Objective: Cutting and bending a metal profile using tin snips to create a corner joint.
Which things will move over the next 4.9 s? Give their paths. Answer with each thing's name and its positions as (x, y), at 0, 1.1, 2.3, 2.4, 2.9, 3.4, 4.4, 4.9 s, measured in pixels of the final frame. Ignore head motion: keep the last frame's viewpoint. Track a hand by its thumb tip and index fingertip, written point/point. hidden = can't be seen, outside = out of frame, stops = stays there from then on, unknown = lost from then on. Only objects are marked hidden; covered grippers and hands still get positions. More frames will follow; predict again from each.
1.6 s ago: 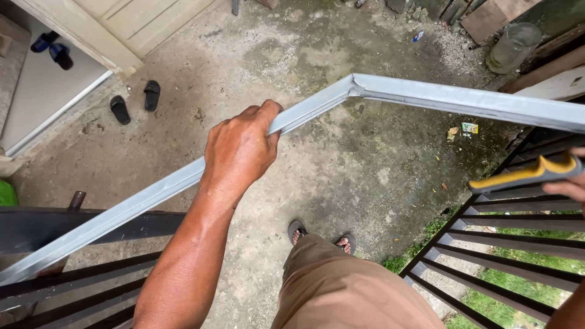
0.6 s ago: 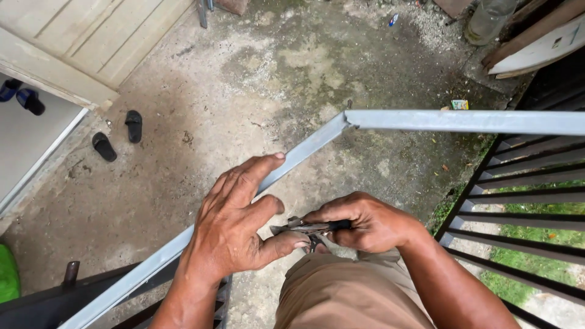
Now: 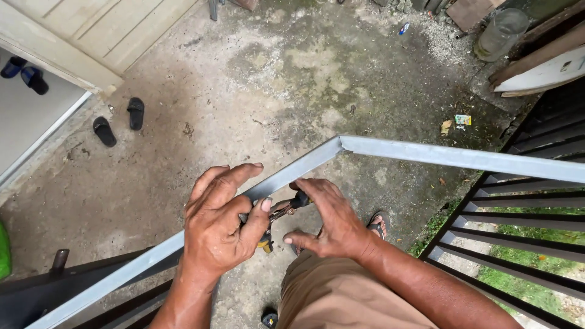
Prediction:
long silver metal profile: (306, 164) (298, 163) (337, 152) (349, 153) (359, 140) (353, 140) (355, 120) (356, 119)
tin snips with yellow and black handles: (277, 212) (275, 208) (543, 245) (511, 225) (471, 205) (550, 222) (367, 200) (350, 196)
left hand: (266, 199)/(244, 217) (254, 197)/(241, 213) (295, 171)/(305, 165) (313, 170)/(320, 163) (336, 159)/(344, 134) (338, 160)/(340, 138) (351, 162)/(340, 151) (362, 153)/(344, 153)
right hand: (288, 238)/(299, 180) (265, 236)/(291, 189) (503, 271)/(529, 231) (487, 256)/(485, 215) (494, 239)/(466, 203) (554, 281)/(529, 221) (390, 247)/(363, 182) (379, 251)/(339, 175)

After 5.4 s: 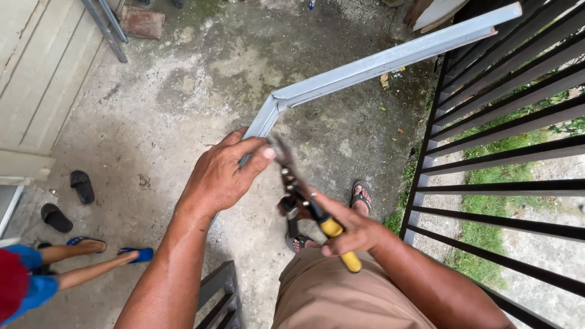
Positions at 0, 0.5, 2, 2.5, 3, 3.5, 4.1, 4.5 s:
long silver metal profile: (261, 125) (268, 134) (267, 134) (269, 133) (278, 136) (269, 132) stops
tin snips with yellow and black handles: (306, 201) (404, 102) (342, 170) (321, 192) (289, 200) (277, 188) (283, 200) (279, 191)
left hand: (268, 151)/(274, 147) (256, 161)/(271, 117) (253, 169)/(258, 124) (265, 170)/(282, 147) (289, 172)/(286, 169) (282, 159)/(278, 165) (295, 175)/(279, 169) (294, 164)/(282, 169)
right hand: (321, 260)/(292, 189) (374, 160)/(386, 88) (354, 208)/(329, 161) (345, 244)/(314, 193) (327, 248)/(280, 203) (286, 227)/(306, 176) (299, 200)/(283, 192) (299, 208)/(283, 198)

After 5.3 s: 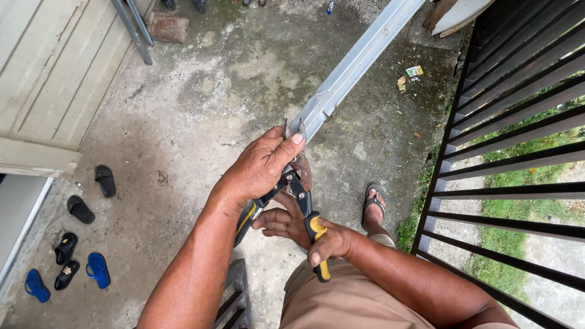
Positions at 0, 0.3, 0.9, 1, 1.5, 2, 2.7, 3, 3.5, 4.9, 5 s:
long silver metal profile: (302, 127) (300, 125) (299, 123) (301, 120) (303, 121) (309, 125) (313, 128) stops
tin snips with yellow and black handles: (290, 187) (287, 185) (350, 185) (350, 187) (321, 180) (322, 178) (320, 183) (324, 182) (333, 173) (322, 179) (322, 182)
left hand: (302, 136)/(305, 153) (295, 133)/(302, 150) (304, 156)/(309, 151) (297, 159)/(310, 152) (286, 158)/(311, 153) (293, 157)/(317, 158) (294, 159)/(315, 161) (297, 162)/(318, 166) stops
right hand: (318, 256)/(285, 220) (324, 256)/(267, 185) (334, 244)/(325, 193) (337, 232)/(334, 193) (320, 220)/(317, 175) (313, 221)/(310, 177) (308, 230)/(305, 188) (309, 227)/(309, 189) (327, 205)/(334, 161) (311, 219)/(308, 191) (309, 219)/(308, 191)

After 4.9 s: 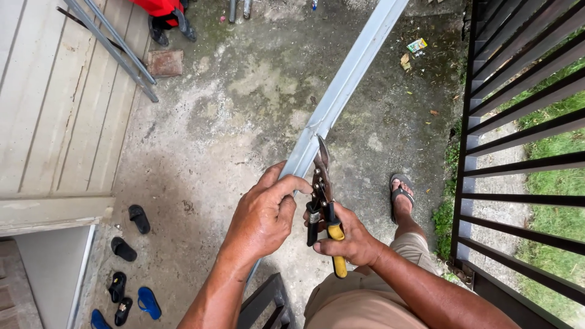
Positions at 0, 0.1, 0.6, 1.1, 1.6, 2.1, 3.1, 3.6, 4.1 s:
long silver metal profile: (301, 156) (300, 157) (299, 154) (297, 159) (294, 158) (294, 155) (289, 156) (284, 156) (283, 156)
tin snips with yellow and black handles: (323, 201) (324, 204) (322, 205) (319, 205) (317, 205) (316, 198) (317, 206) (312, 203) (311, 196)
left hand: (287, 200)/(306, 191) (285, 199)/(306, 191) (285, 194)/(306, 188) (285, 195)/(305, 188) (282, 195)/(301, 187) (281, 195)/(302, 184) (277, 197)/(299, 182) (272, 196)/(294, 180) (273, 195)/(293, 180)
right hand: (317, 248)/(310, 216) (316, 247)/(311, 216) (316, 248)/(310, 195) (313, 246)/(307, 202) (307, 240)/(305, 212) (310, 235)/(311, 188) (314, 246)/(309, 194) (308, 240)/(306, 186) (308, 234)/(305, 182)

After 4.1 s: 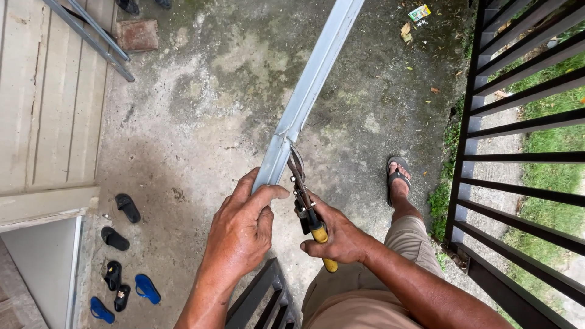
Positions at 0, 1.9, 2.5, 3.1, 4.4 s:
long silver metal profile: (272, 165) (240, 171) (261, 166) (267, 165) (281, 175)
tin snips with yellow and black handles: (305, 203) (278, 217) (294, 198) (298, 201) (307, 208)
left hand: (262, 212)/(285, 194) (251, 191)/(237, 159) (265, 197)/(249, 158) (265, 191)/(260, 157) (277, 203)/(276, 167)
right hand: (303, 245)/(298, 187) (284, 229)/(284, 199) (288, 231)/(290, 219) (291, 233)/(290, 196) (297, 246)/(302, 197)

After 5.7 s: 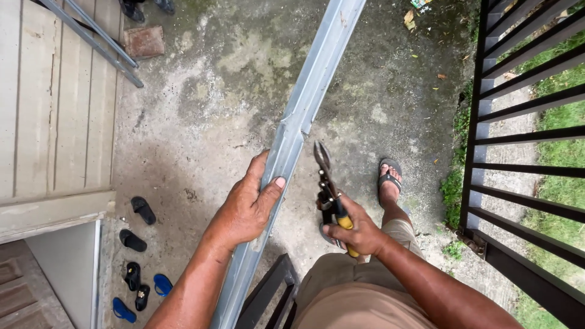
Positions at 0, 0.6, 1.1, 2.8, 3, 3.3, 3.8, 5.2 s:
long silver metal profile: (282, 157) (293, 160) (299, 160) hidden hidden (269, 172) (249, 167) (249, 167)
tin snips with yellow and black handles: (330, 195) (314, 195) (334, 187) (469, 148) (469, 59) (383, 47) (360, 80) (341, 110)
left hand: (278, 180)/(279, 155) (288, 187)/(289, 158) (293, 188)/(294, 162) unknown
right hand: (325, 233)/(320, 200) (302, 224)/(301, 198) (325, 204)/(332, 191) (456, 149)/(464, 144) (461, 78)/(464, 66) (412, 56)/(374, 44) (390, 88)/(348, 72) (367, 125)/(353, 118)

